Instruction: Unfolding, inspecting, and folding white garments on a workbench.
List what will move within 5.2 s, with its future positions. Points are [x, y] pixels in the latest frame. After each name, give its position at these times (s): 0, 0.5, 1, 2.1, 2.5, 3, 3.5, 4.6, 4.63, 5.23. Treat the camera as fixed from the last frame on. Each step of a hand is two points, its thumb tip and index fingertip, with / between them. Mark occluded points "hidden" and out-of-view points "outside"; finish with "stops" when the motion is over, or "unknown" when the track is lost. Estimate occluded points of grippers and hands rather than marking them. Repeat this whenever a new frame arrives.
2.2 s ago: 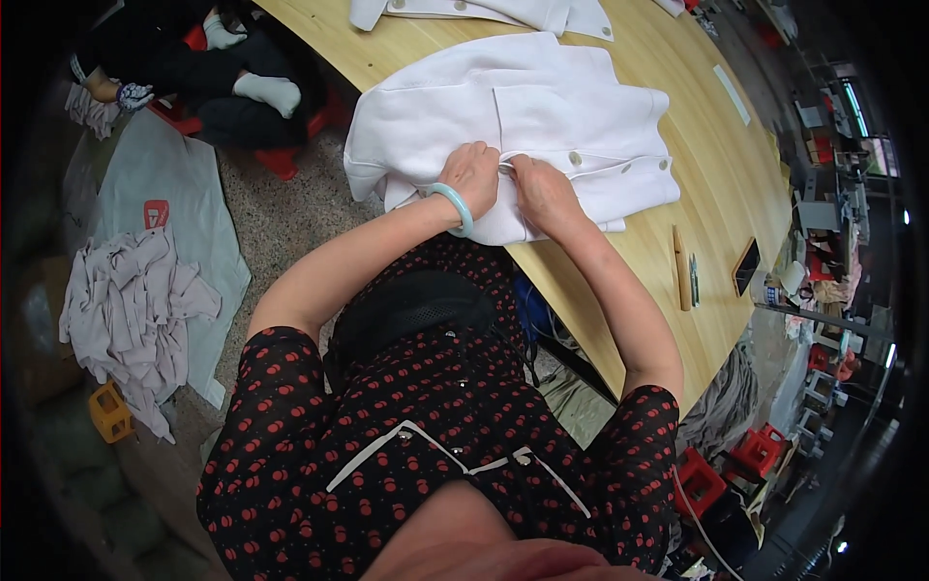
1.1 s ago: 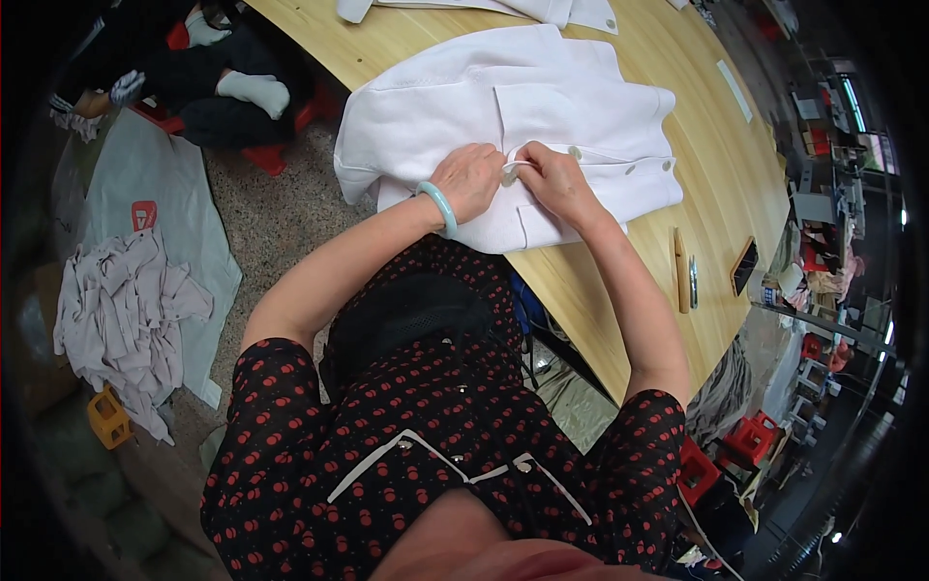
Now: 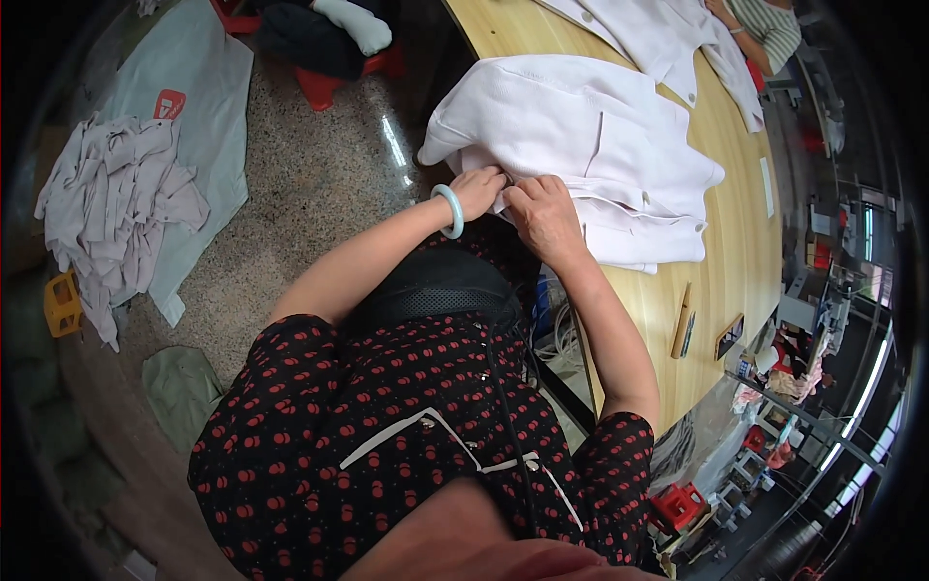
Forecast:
white buttoned jacket: [578, 153] [582, 149] [599, 151] [600, 148] [598, 149] [597, 146] [599, 151] [584, 148] stops
left hand: [498, 180]/[495, 182] [498, 174]/[497, 176] [499, 165]/[497, 174] [493, 175]/[478, 169] [492, 174]/[485, 168] [488, 172]/[482, 168] [490, 173]/[486, 167] [496, 163]/[492, 163] stops
right hand: [520, 206]/[513, 196] [516, 195]/[516, 185] [510, 189]/[515, 187] [507, 181]/[512, 177] [506, 180]/[514, 175] [508, 179]/[514, 177] [506, 179]/[514, 179] [523, 173]/[519, 169] stops

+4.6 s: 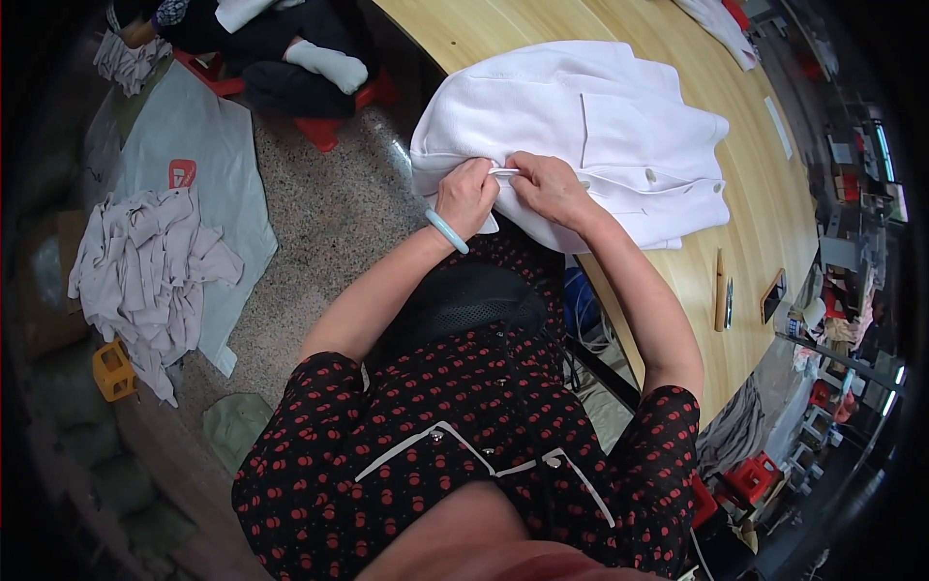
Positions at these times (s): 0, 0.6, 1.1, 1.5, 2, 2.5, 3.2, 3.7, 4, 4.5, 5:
white buttoned jacket: [573, 138] [574, 138] [573, 141] [585, 144] [606, 155] [609, 152] [624, 154] [617, 147] stops
left hand: [490, 172]/[487, 174] [489, 171]/[488, 173] [487, 171]/[491, 172] [491, 181]/[497, 175] [510, 152]/[506, 150] [636, 163]/[615, 148] [637, 171]/[622, 157] [627, 162]/[615, 162] [627, 163]/[615, 165] [621, 172]/[608, 166] [621, 184]/[610, 173]
right hand: [519, 177]/[515, 173] [515, 180]/[511, 172] [514, 176]/[517, 176] [512, 165]/[512, 162] [645, 187]/[647, 173] [646, 193]/[651, 184] [655, 189]/[654, 183] [641, 182]/[640, 177] [637, 181]/[639, 176] [632, 185]/[632, 181] [634, 187]/[634, 187]

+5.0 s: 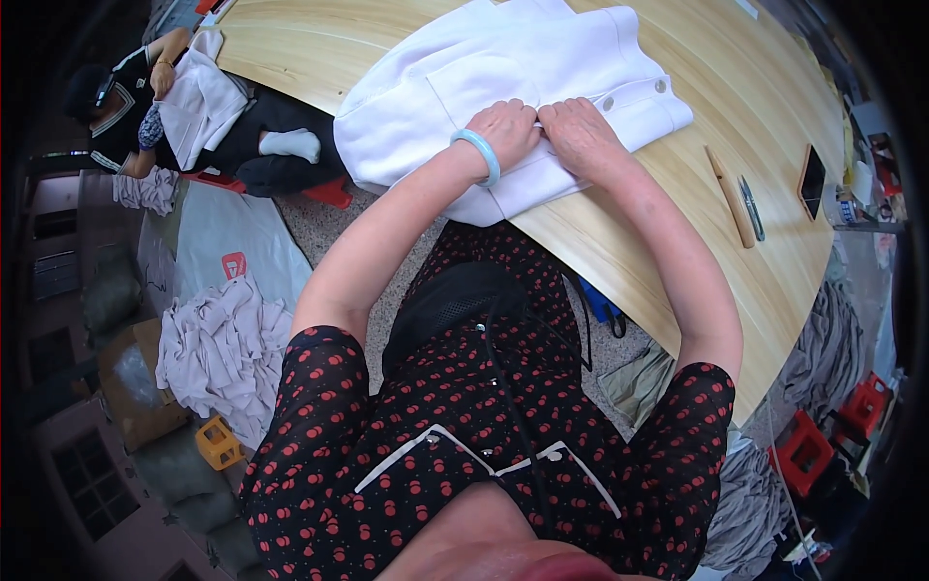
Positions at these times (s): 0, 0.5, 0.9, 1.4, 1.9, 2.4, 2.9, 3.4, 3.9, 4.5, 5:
right hand: [550, 126]/[553, 125] [557, 125]/[556, 125] [560, 129]/[557, 128] [561, 128]/[557, 129] [558, 132]/[546, 126] [557, 132]/[547, 124] [555, 142]/[543, 126] [557, 134]/[551, 127] [560, 142]/[543, 120] [554, 133]/[543, 122] [555, 127]/[547, 124]

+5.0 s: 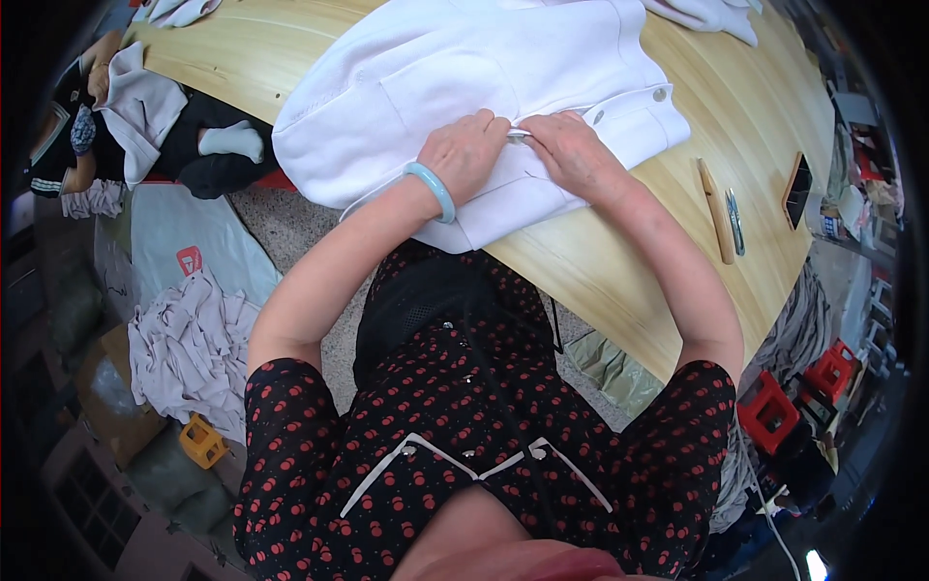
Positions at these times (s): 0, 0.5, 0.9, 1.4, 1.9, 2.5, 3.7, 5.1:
white buttoned jacket: [486, 102] [488, 104] [486, 102] [489, 104] [480, 101] [465, 108] [471, 104] [481, 107]
left hand: [496, 142]/[498, 137] [494, 143]/[497, 138] [496, 138]/[499, 132] [499, 143]/[498, 139] [502, 142]/[502, 134] [504, 124]/[503, 127] [505, 133]/[504, 137] [513, 129]/[512, 128]
right hand: [535, 139]/[524, 133] [541, 139]/[537, 139] [541, 143]/[533, 139] [541, 140]/[528, 135] [532, 130]/[527, 128] [534, 139]/[537, 133] [532, 152]/[539, 153] [533, 151]/[550, 154]

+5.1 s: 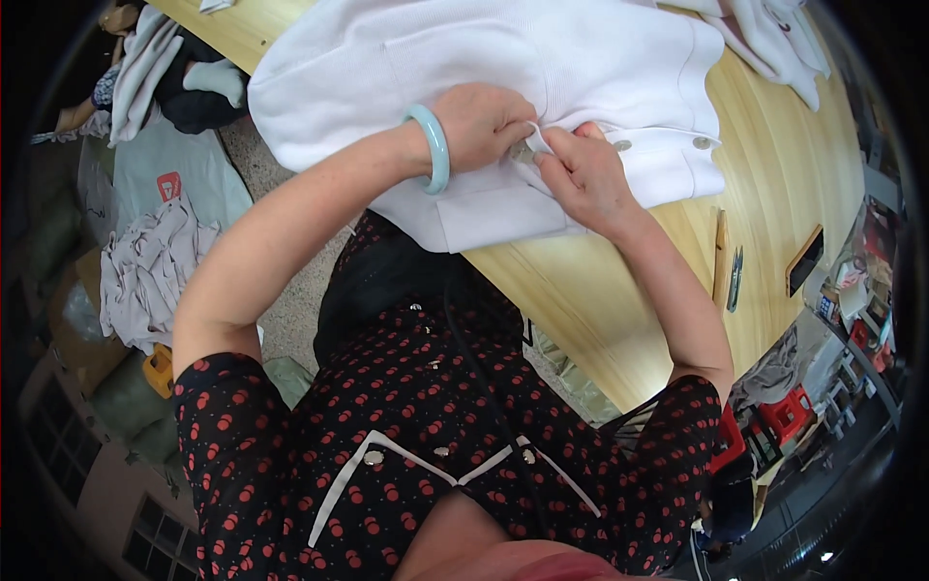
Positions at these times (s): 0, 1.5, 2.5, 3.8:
white buttoned jacket: [493, 94] [281, 211] hidden hidden
white buttoned jacket: [769, 41] [769, 41] [769, 41] [642, 94]
left hand: [525, 128]/[525, 125] [193, 196]/[195, 163] unknown
right hand: [542, 159]/[561, 167] [539, 108]/[542, 96] [638, 56]/[647, 47] [717, 87]/[737, 98]

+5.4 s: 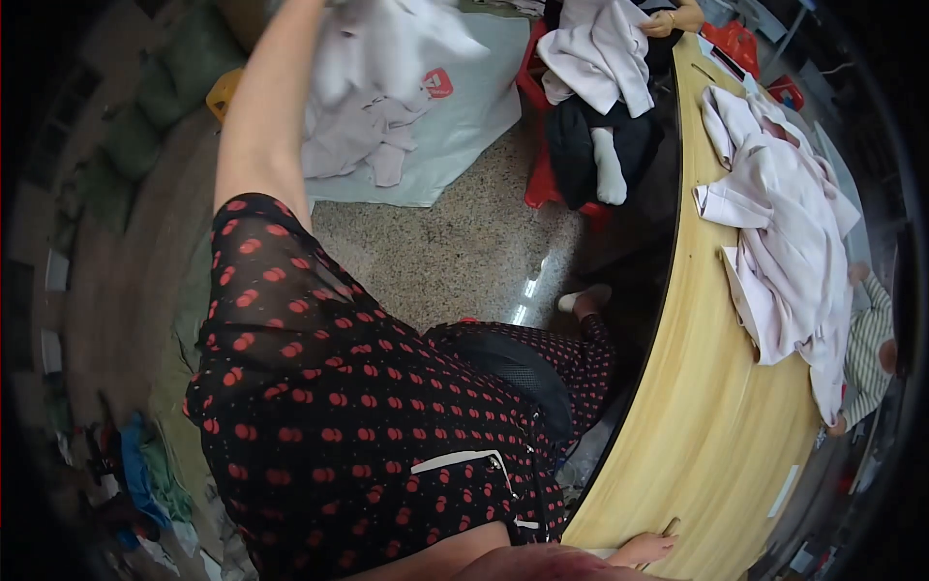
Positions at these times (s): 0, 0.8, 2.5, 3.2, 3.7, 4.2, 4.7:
white buttoned jacket: [784, 232] [793, 289] [705, 392] [748, 449] [729, 420] [672, 380] [682, 408]
left hand: outside [769, 214]/[778, 177] [701, 295]/[698, 254] [751, 327]/[765, 312] [868, 258]/[864, 261] [678, 307]/[686, 262] [693, 344]/[691, 342]
right hand: [666, 537]/[678, 537] [659, 536]/[674, 540] [638, 450]/[667, 430] [793, 521]/[812, 504] unknown

